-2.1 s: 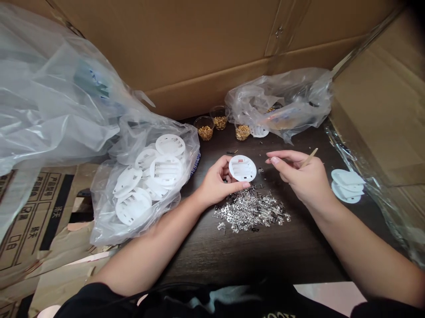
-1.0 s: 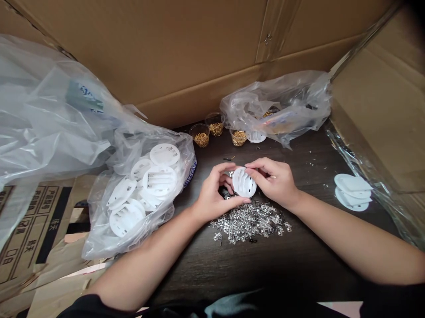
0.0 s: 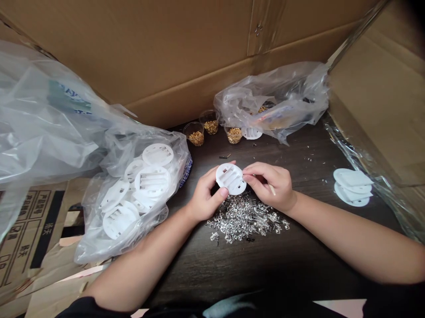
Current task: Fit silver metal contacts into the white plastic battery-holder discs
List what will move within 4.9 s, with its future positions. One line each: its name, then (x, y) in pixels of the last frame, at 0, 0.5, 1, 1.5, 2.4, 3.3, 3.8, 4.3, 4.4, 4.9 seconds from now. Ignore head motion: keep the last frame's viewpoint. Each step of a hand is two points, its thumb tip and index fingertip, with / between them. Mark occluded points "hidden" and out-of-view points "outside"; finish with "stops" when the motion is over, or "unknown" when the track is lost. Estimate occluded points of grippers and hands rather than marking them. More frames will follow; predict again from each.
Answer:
white plastic battery-holder disc: (231, 178) (227, 185) (234, 194) (232, 182) (237, 187) (237, 189) stops
thin wooden stick: (271, 188) (261, 211) (265, 214) (271, 194) (272, 191) (272, 192) (267, 189) (267, 190) (267, 188) (266, 192)
small silver metal contact: (242, 174) (241, 176) (240, 178) (238, 180) (237, 174) (236, 178) stops
left hand: (230, 195)/(236, 169) (213, 174)/(229, 170) (252, 219)/(247, 171) (245, 204)/(233, 165) (245, 216)/(236, 179) (246, 218)/(237, 182) (249, 220)/(238, 182) (250, 223)/(240, 180) (251, 222)/(241, 178) (252, 211)/(238, 183)
right hand: (243, 178)/(242, 177) (238, 197)/(232, 196) (240, 199)/(235, 196) (241, 184)/(239, 182) (242, 179)/(238, 175) (241, 181)/(237, 179) (237, 183)/(236, 177) (238, 183)/(237, 179) (238, 181)/(238, 177) (239, 185)/(236, 183)

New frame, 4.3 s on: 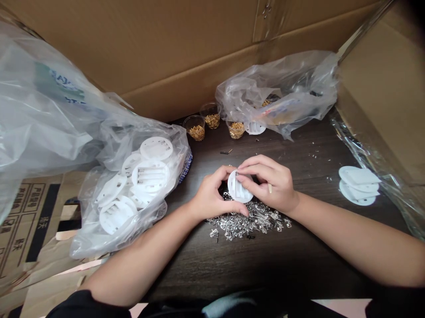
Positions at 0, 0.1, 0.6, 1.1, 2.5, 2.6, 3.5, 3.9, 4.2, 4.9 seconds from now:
white plastic battery-holder disc: (240, 186) (240, 185) (240, 188) (233, 176) (236, 179) (232, 176) (238, 200) stops
thin wooden stick: (270, 187) (270, 185) (269, 189) (256, 171) (267, 151) (267, 150) (197, 165) (263, 144) (279, 166) (267, 192)
small silver metal contact: (236, 175) (237, 174) (236, 175) hidden (210, 158) (210, 158) hidden hidden (238, 175) (226, 186)
left hand: (251, 221)/(241, 176) (252, 219)/(242, 174) (253, 209)/(239, 179) (251, 194)/(230, 172) (252, 202)/(233, 174) (250, 197)/(230, 174) (251, 227)/(235, 186) (251, 233)/(231, 188) (252, 226)/(234, 184) (254, 220)/(237, 181)
right hand: (240, 179)/(239, 175) (240, 177)/(239, 173) (240, 181)/(238, 179) (243, 169)/(243, 168) (252, 150)/(249, 152) (252, 150)/(250, 152) (193, 164)/(193, 165) (230, 158)/(234, 154) (239, 174)/(240, 174) (235, 183)/(229, 188)

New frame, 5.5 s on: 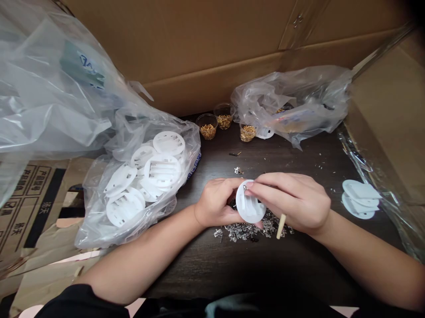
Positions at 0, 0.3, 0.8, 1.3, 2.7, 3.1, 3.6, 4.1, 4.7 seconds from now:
white plastic battery-holder disc: (250, 201) (251, 202) (250, 199) (250, 198) (248, 194) (248, 192) (249, 195) (250, 202) (250, 202)
thin wooden stick: (282, 221) (281, 220) (279, 217) (278, 208) (312, 187) (304, 165) (305, 173) (292, 195) (288, 197)
small silver metal contact: (246, 188) (247, 189) (246, 192) (247, 192) (265, 173) (260, 178) (255, 184) (249, 191) (247, 189)
right hand: (252, 202)/(244, 191) (255, 209)/(249, 188) (257, 200)/(251, 194) (255, 197)/(249, 195) (270, 176)/(268, 175) (271, 158)/(262, 157) (259, 171)/(253, 163) (251, 188)/(248, 186) (251, 189)/(246, 185)

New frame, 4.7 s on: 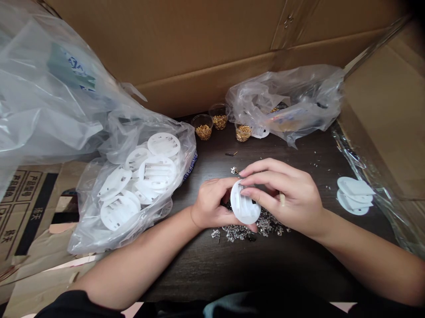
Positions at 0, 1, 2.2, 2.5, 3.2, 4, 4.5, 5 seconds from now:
thin wooden stick: (282, 197) (281, 195) (280, 196) (280, 180) (281, 187) (310, 152) (286, 155) (287, 156)
left hand: (260, 233)/(247, 184) (260, 230)/(248, 183) (260, 229)/(249, 184) (258, 234)/(248, 183) (257, 237)/(248, 184) (243, 228)/(242, 185) (246, 226)/(241, 189) (249, 227)/(242, 190)
right hand: (245, 189)/(241, 185) (243, 192)/(245, 195) (248, 189)/(246, 196) (242, 188)/(244, 186) (245, 185)/(246, 187) (330, 105)/(296, 173) (333, 104)/(285, 168) (330, 104)/(286, 167)

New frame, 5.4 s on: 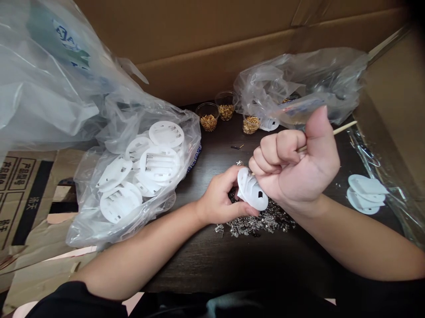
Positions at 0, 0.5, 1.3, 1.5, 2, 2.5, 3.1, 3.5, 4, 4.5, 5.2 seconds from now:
white plastic battery-holder disc: (252, 190) (256, 194) (257, 196) (258, 197) (253, 186) (248, 177) (249, 178) (250, 179) (249, 181) (250, 184) (252, 185)
thin wooden stick: (304, 148) (324, 148) (326, 150) (317, 152) (305, 146) (294, 138) (294, 140) (292, 141) (288, 142) (294, 147) (300, 141)
small silver metal contact: (250, 177) (254, 179) (256, 181) (256, 183) (252, 174) (248, 166) (248, 167) (248, 169) (248, 170) (248, 171) (251, 171)
left hand: (260, 226)/(251, 182) (262, 233)/(256, 183) (265, 235)/(257, 184) (266, 236)/(257, 187) (261, 222)/(252, 179) (256, 199)/(249, 171) (259, 204)/(250, 172) (259, 204)/(249, 172) (262, 209)/(250, 176) (263, 212)/(249, 177) (260, 220)/(253, 175)
right hand: (359, 89)/(302, 163) (364, 85)/(315, 164) (389, 74)/(317, 168) (377, 79)/(314, 170) (358, 89)/(303, 161) (324, 91)/(295, 150) (322, 93)/(296, 151) (325, 92)/(292, 153) (306, 97)/(288, 153) (302, 110)/(290, 159) (330, 89)/(300, 154)

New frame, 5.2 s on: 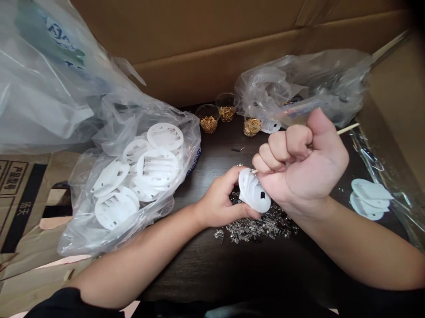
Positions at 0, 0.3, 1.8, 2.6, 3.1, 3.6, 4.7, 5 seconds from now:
white plastic battery-holder disc: (254, 191) (252, 190) (245, 207) (247, 198) (245, 191) stops
thin wooden stick: (305, 148) (300, 147) (321, 138) (284, 199) (293, 183) (293, 189) (291, 201) (291, 198)
small silver metal contact: (252, 176) (252, 178) (246, 192) (251, 183) (248, 180) stops
left hand: (262, 229)/(254, 180) (262, 222)/(251, 181) (252, 255)/(256, 192) (250, 233)/(261, 184) (244, 212)/(255, 183) (245, 211)/(256, 184) (244, 201)/(254, 186) (244, 201)/(254, 188)
right hand: (340, 94)/(304, 161) (337, 89)/(307, 156) (268, 133)/(272, 152) (259, 177)/(250, 173) (252, 181)/(250, 179) (255, 179)/(245, 176) (256, 185)/(246, 179) (257, 184)/(250, 181)

